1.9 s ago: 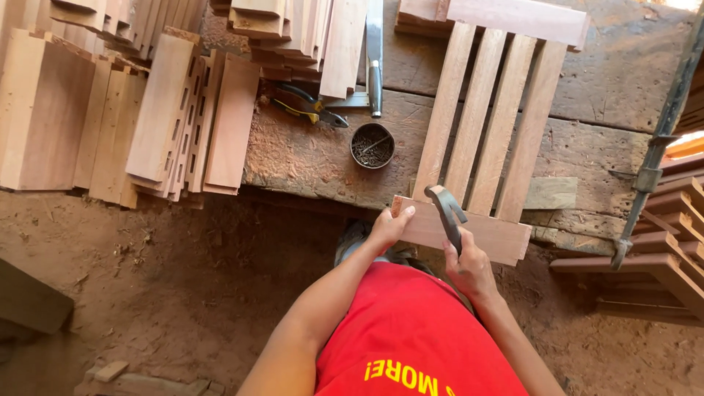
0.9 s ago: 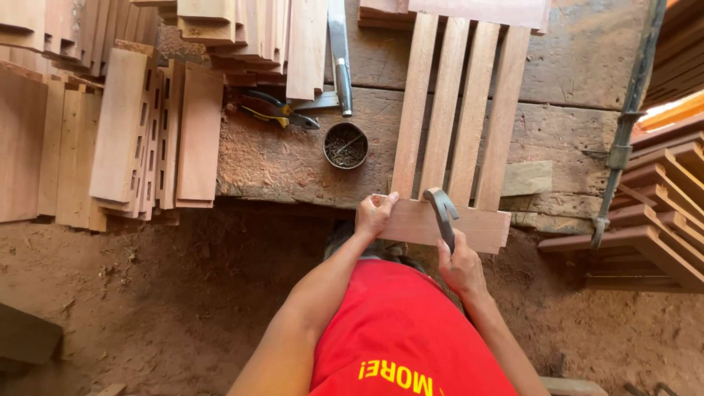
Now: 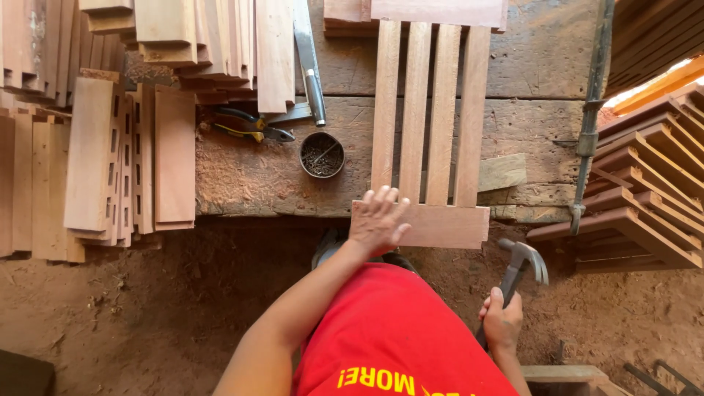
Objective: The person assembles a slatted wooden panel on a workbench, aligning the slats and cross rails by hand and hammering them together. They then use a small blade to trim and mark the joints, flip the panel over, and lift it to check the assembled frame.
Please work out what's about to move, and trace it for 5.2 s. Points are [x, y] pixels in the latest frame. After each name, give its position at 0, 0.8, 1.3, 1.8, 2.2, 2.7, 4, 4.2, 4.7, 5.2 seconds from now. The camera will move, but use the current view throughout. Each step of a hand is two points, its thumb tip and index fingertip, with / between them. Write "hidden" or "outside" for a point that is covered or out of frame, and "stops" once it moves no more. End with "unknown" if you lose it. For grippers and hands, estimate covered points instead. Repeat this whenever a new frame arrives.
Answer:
slatted wooden panel: [429, 117] [433, 115] [422, 119] [419, 113] [418, 112] [437, 102] [456, 87] [461, 91] [466, 93] [464, 127]
claw hammer: [508, 286] [547, 141] [527, 135] [521, 126] stops
left hand: [408, 224]/[402, 195] [348, 211]/[336, 196] [366, 212]/[357, 215] [353, 204]/[357, 208] [365, 207]/[367, 219] [367, 194]/[371, 191] [282, 86]/[301, 110] [296, 89]/[309, 112] [297, 88]/[311, 113] [366, 194]/[373, 193]
right hand: [495, 289]/[491, 290] [540, 164]/[536, 156] [520, 188]/[535, 184] [459, 233]/[437, 232] [456, 214]/[447, 215] [486, 219]/[470, 212] [515, 184]/[506, 165] [518, 186]/[520, 162] [521, 191]/[519, 168] [496, 220]/[480, 227]

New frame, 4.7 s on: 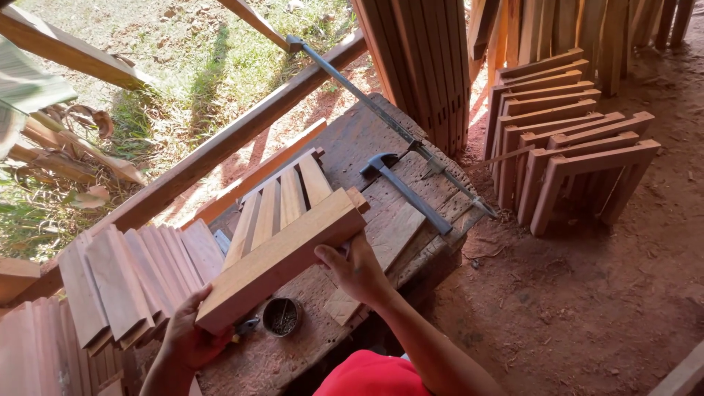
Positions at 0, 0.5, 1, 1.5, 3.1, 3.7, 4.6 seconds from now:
slatted wooden panel: [277, 225] [311, 235] [316, 233] [317, 232] [320, 238] [320, 238] [306, 206]
claw hammer: [407, 192] [407, 192] [407, 192] [407, 192] [407, 192] [407, 192] [406, 176]
left hand: [203, 289]/[227, 294] [299, 317]/[313, 312] [341, 317]/[338, 322] [339, 335]/[332, 343] [367, 245]/[365, 233] [327, 283]/[323, 273] [364, 228]/[355, 209]
right hand: [322, 253]/[329, 238] [391, 267]/[399, 278] [383, 276]/[407, 285] [400, 279]/[415, 286] outside [451, 342]/[462, 336] [399, 183]/[406, 171]

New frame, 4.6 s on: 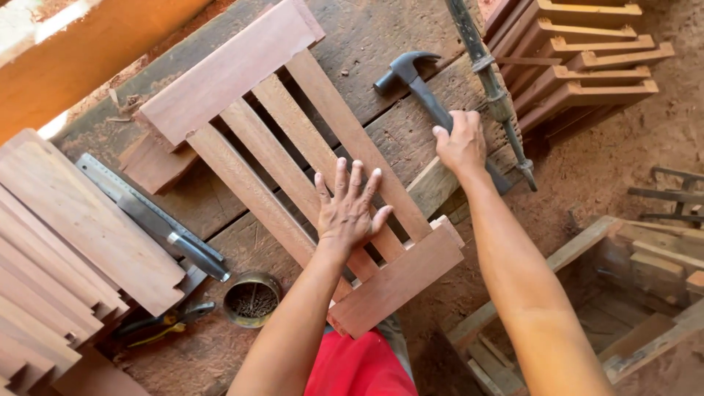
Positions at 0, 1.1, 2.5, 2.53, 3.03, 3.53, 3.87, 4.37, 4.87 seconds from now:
slatted wooden panel: [308, 171] [306, 180] [301, 187] [301, 188] [300, 190] [299, 193] [296, 202] [426, 393] [426, 393]
claw hammer: [443, 119] [478, 310] [456, 283] [455, 284] [428, 295] [457, 266] [438, 169] [392, 160] [392, 160]
left hand: [388, 208]/[375, 173] [398, 195]/[386, 155] [391, 198]/[382, 158] [391, 198]/[382, 158] [395, 194]/[380, 152] [398, 199]/[387, 156] [386, 214]/[378, 177] [340, 162]/[338, 146] outside/[398, 383]
right hand: [435, 131]/[449, 115] [467, 306]/[478, 291] [442, 276]/[449, 276] [443, 275]/[448, 276] [414, 297]/[422, 300] [439, 266]/[454, 259] [437, 185]/[435, 158] unknown

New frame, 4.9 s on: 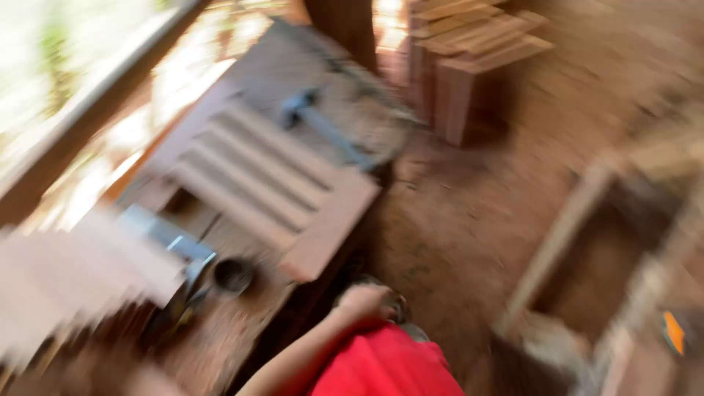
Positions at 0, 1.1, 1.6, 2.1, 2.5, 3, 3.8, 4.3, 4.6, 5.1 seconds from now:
slatted wooden panel: [269, 181] [269, 181] [269, 181] [269, 181] [269, 181] [319, 168] [319, 168] [318, 168] stops
thin metal blade: hidden outside outside outside [480, 310] [437, 221] [426, 188] [434, 184] [441, 183] [442, 188]
left hand: [389, 315]/[387, 305] [225, 371]/[216, 352] [270, 394]/[265, 376] [355, 302]/[349, 292] [312, 222]/[301, 210] [323, 177]/[297, 160] stops

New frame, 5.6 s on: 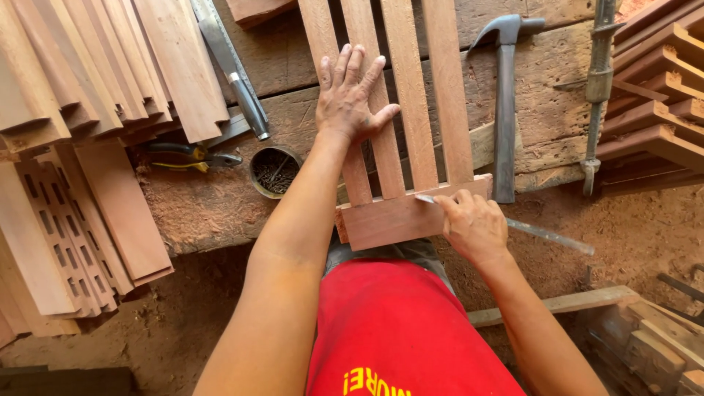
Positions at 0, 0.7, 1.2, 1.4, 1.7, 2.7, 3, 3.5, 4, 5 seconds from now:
slatted wooden panel: [391, 84] [389, 85] [392, 90] [397, 82] [403, 84] [405, 73] stops
thin metal blade: [504, 222] [507, 225] [501, 229] [485, 223] [482, 170] outside outside outside outside outside
left hand: [398, 108]/[379, 58] [397, 109]/[379, 58] [397, 111]/[380, 66] [375, 70]/[325, 42] [374, 69]/[329, 55] [373, 58]/[332, 52] stops
right hand: [450, 204]/[441, 195] [459, 204]/[450, 197] [451, 213]/[443, 206] [442, 212]/[434, 204] [459, 157]/[453, 143] outside outside outside outside outside

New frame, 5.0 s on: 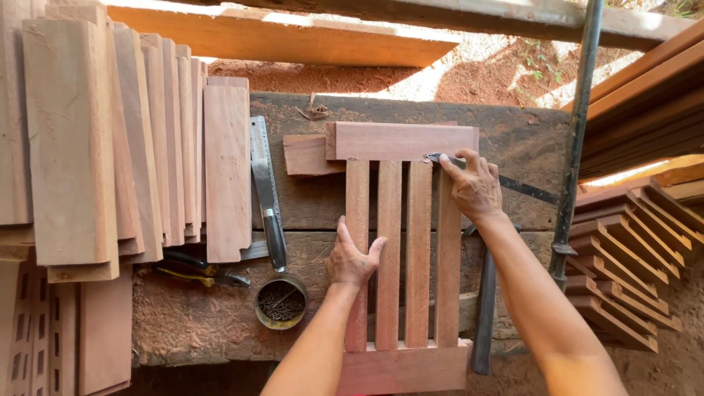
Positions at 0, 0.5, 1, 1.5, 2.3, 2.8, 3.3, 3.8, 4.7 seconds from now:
thin metal blade: [493, 178] [497, 200] [494, 197] [483, 198] [424, 178] [422, 285] [443, 190] [435, 167] [432, 145]
right hand: [457, 171]/[443, 161] [453, 182]/[441, 170] [450, 181]/[437, 172] [447, 183]/[435, 171] [380, 164]/[369, 157] [417, 270]/[417, 252] [401, 169]/[398, 161] [392, 161]/[386, 155] [384, 152]/[376, 154]

